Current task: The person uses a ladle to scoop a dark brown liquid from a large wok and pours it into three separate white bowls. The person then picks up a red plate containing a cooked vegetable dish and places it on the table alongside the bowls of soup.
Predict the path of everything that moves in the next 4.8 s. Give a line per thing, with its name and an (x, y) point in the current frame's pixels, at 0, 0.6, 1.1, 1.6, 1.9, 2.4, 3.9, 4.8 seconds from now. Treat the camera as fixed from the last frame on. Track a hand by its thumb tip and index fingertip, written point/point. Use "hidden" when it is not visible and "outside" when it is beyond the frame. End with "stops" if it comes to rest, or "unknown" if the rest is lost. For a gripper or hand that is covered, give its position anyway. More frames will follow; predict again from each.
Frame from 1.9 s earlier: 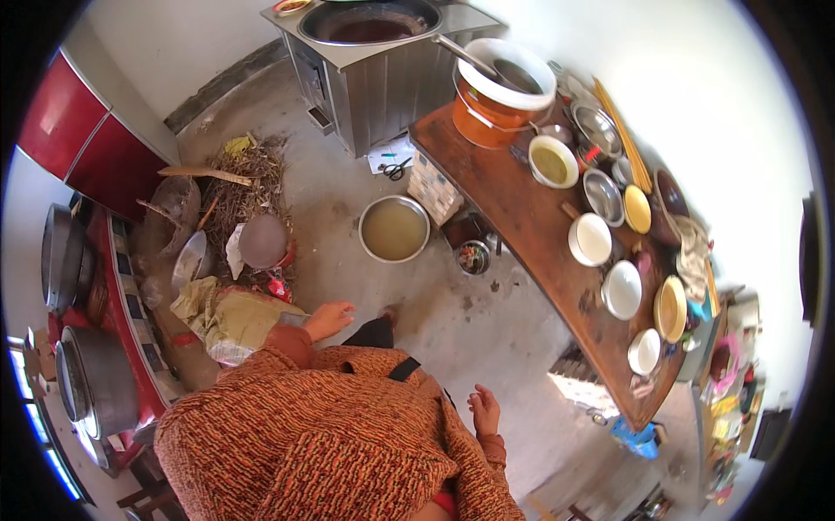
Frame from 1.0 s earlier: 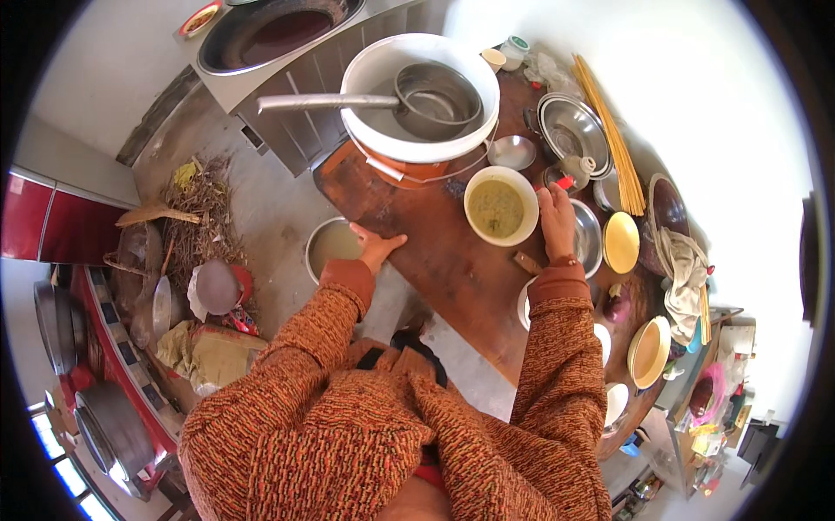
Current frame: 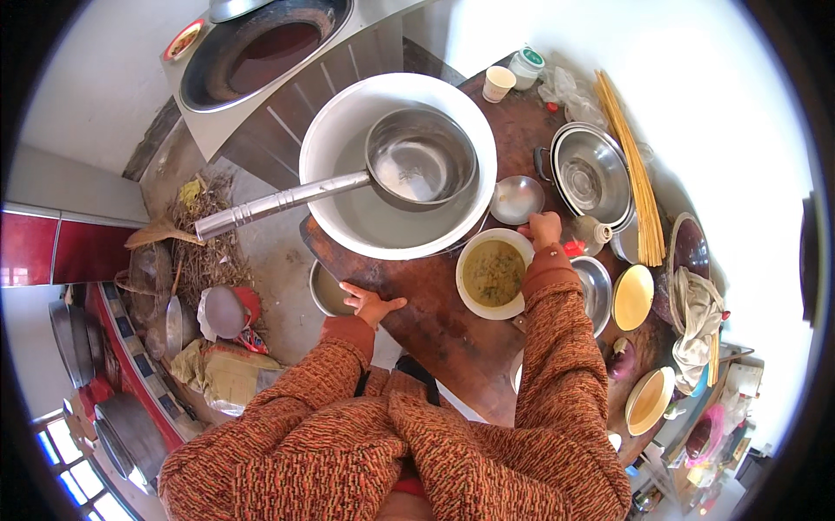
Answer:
long-handled steel ladle: (517, 201) (510, 171) (508, 136) (591, 150) (614, 351) (532, 472) (578, 515) (560, 485)
deep white bowl with dark rim: (518, 379) (518, 379) (518, 379) (518, 379) (518, 379) (518, 379) (518, 379) (538, 357)
left hand: (404, 298)/(341, 289) (399, 301)/(338, 289) (403, 301)/(339, 293) (405, 293)/(340, 285) (409, 291)/(351, 285) (410, 372)/(439, 371) outside (519, 358)/(520, 350)
right hand: (531, 215)/(529, 219) (512, 184)/(513, 185) (518, 158)/(520, 156) (608, 191)/(600, 182) (623, 391)/(621, 369) (546, 490)/(549, 474) (500, 513)/(500, 511) (481, 510)/(485, 504)

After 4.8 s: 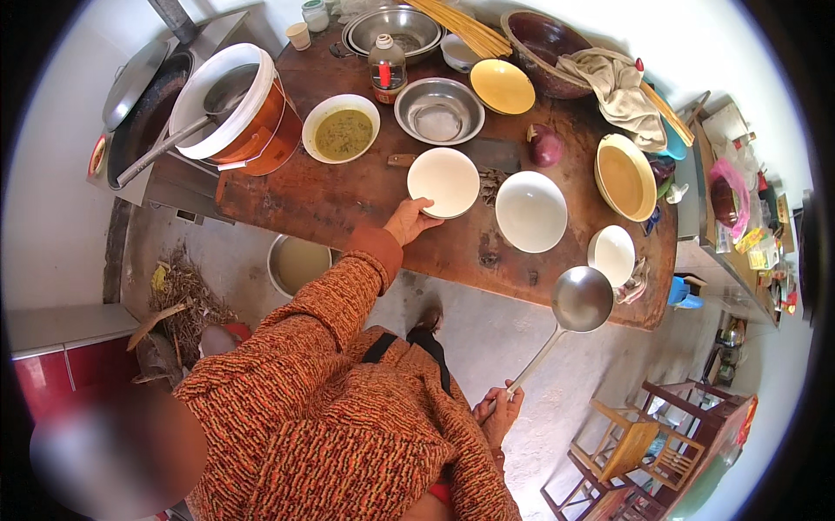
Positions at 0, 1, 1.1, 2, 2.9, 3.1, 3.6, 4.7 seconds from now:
long-handled steel ladle: (579, 305) (346, 235) (329, 240) (152, 234) (131, 136) (147, 128) (164, 113) (173, 108)
deep white bowl with dark rim: (444, 182) (251, 320) (242, 329) (164, 383) (89, 276) (84, 253) (84, 209) (85, 200)
left hand: (431, 197)/(435, 196) (262, 326)/(273, 306) (257, 337)/(267, 318) (184, 400)/(189, 384) (98, 299)/(110, 291) (90, 274)/(103, 269) (89, 227)/(103, 223) (89, 218)/(103, 214)
right hand: (506, 389)/(509, 381) (394, 350)/(397, 335) (390, 348)/(390, 329) (195, 306)/(197, 293) (143, 163)/(144, 161) (156, 147)/(157, 145) (164, 139)/(171, 130) (170, 134)/(181, 120)

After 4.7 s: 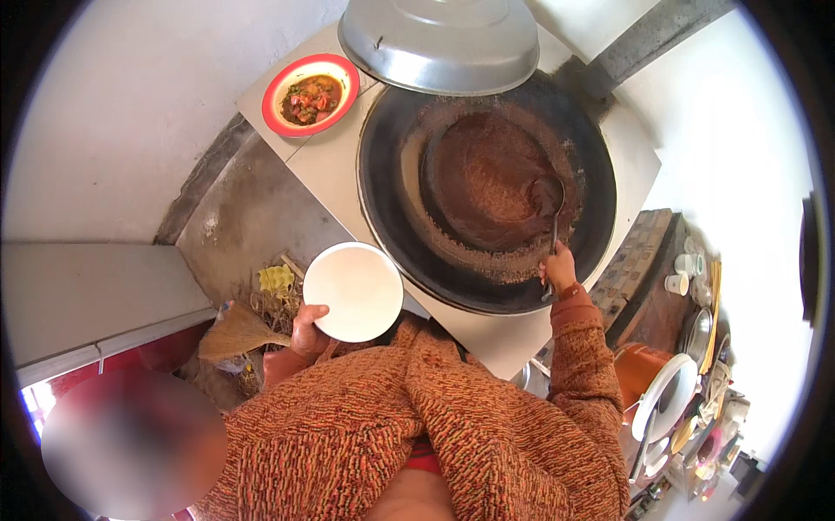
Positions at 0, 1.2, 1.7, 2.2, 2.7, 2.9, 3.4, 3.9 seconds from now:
long-handled steel ladle: (549, 199) (535, 220) (498, 187) (550, 191) (495, 189) (468, 192) (469, 204) (515, 197)
deep white bowl with dark rim: (352, 292) (353, 299) (343, 297) (360, 287) (355, 274) (358, 277) (396, 259) (443, 226)
left hand: (323, 307)/(335, 280) (325, 314)/(336, 285) (317, 312)/(327, 285) (331, 297)/(342, 274) (324, 279)/(336, 261) (327, 281)/(337, 262) (365, 259)/(374, 244) (427, 217)/(420, 217)
right hand: (545, 257)/(553, 238) (552, 290)/(552, 265) (500, 250)/(508, 228) (539, 262)/(552, 241) (487, 254)/(499, 234) (477, 252)/(480, 234) (487, 284)/(488, 261) (533, 311)/(536, 277)

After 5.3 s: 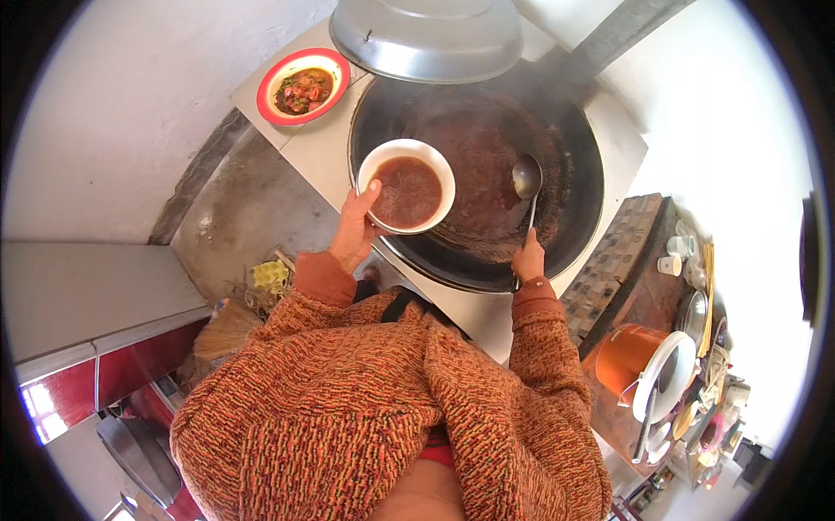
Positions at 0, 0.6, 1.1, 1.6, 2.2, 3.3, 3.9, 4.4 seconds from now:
long-handled steel ladle: (527, 180) (462, 171) (480, 147) (494, 144) (511, 144) (463, 163) (503, 151) (492, 146)
deep white bowl with dark rim: (406, 186) (392, 202) (412, 199) (442, 181) (421, 187) (394, 202) (435, 195) (448, 190)
left hand: (374, 182)/(386, 180) (360, 200)/(372, 196) (387, 192)/(396, 194) (420, 170)/(428, 175) (390, 181)/(406, 178) (360, 199)/(373, 195) (410, 185)/(422, 187) (420, 177)/(433, 181)
right hand: (520, 245)/(530, 223) (480, 241)/(481, 225) (508, 255)/(504, 225) (518, 288)/(526, 248) (516, 255)/(530, 224) (490, 259)/(484, 234) (526, 286)/(530, 249) (510, 309)/(524, 266)

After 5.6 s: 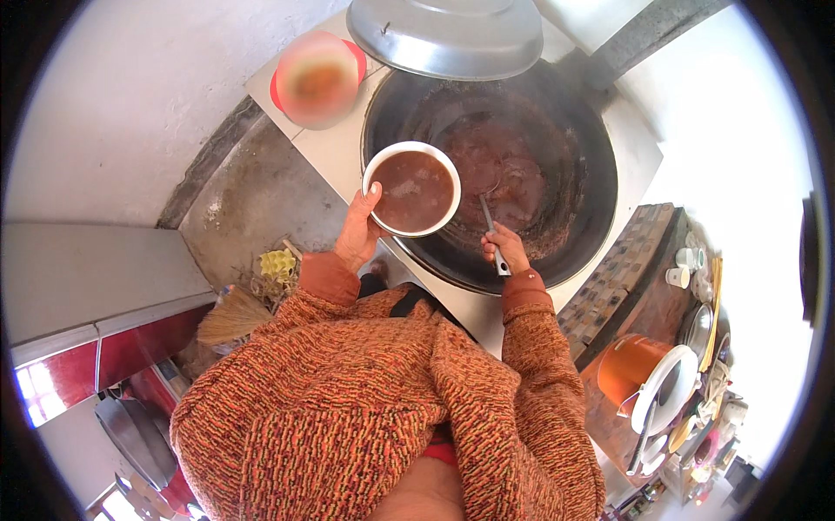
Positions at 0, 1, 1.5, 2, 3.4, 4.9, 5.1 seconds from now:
long-handled steel ladle: (480, 189) (511, 150) (504, 140) (534, 140) (550, 235) hidden hidden
deep white bowl with dark rim: (411, 189) (434, 188) (452, 182) (452, 185) (539, 329) (573, 479) (582, 486)
left hand: (374, 184)/(390, 179) (404, 180)/(416, 182) (422, 172)/(431, 175) (415, 176)/(428, 179) (527, 302)/(528, 299) (591, 469)/(578, 467) (601, 479)/(589, 476)
right hand: (489, 233)/(490, 221) (525, 271)/(529, 238) (514, 299)/(530, 260) (507, 295)/(526, 260) (565, 384)/(547, 341) (568, 502)/(568, 479) (576, 508)/(576, 486)

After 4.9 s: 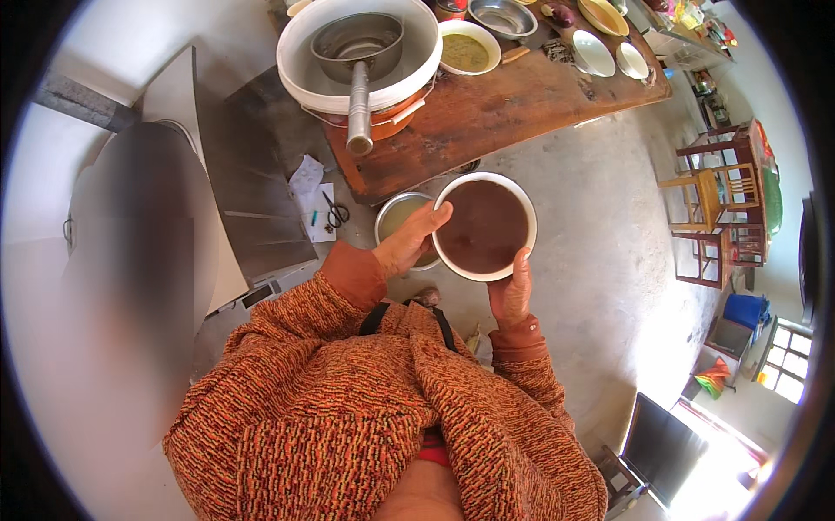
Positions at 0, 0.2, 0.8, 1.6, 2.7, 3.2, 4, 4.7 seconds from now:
deep white bowl with dark rim: (483, 227) (515, 203) (582, 122) (652, 127) (606, 75) (598, 65) stops
wide white ceramic bowl: (592, 53) (592, 53) (592, 53) (590, 54) (533, 97) stops
left hand: (446, 199)/(468, 209) (496, 176)/(510, 190) (509, 124)/(503, 126) (581, 65)/(577, 67) (506, 125)/(504, 117) stops
right hand: (529, 250)/(505, 225) (565, 234)/(538, 210) (609, 148)/(582, 135) (670, 155)/(648, 146) (620, 91)/(603, 88) (611, 78)/(595, 80) (616, 109)/(600, 112) (565, 196)/(554, 200)

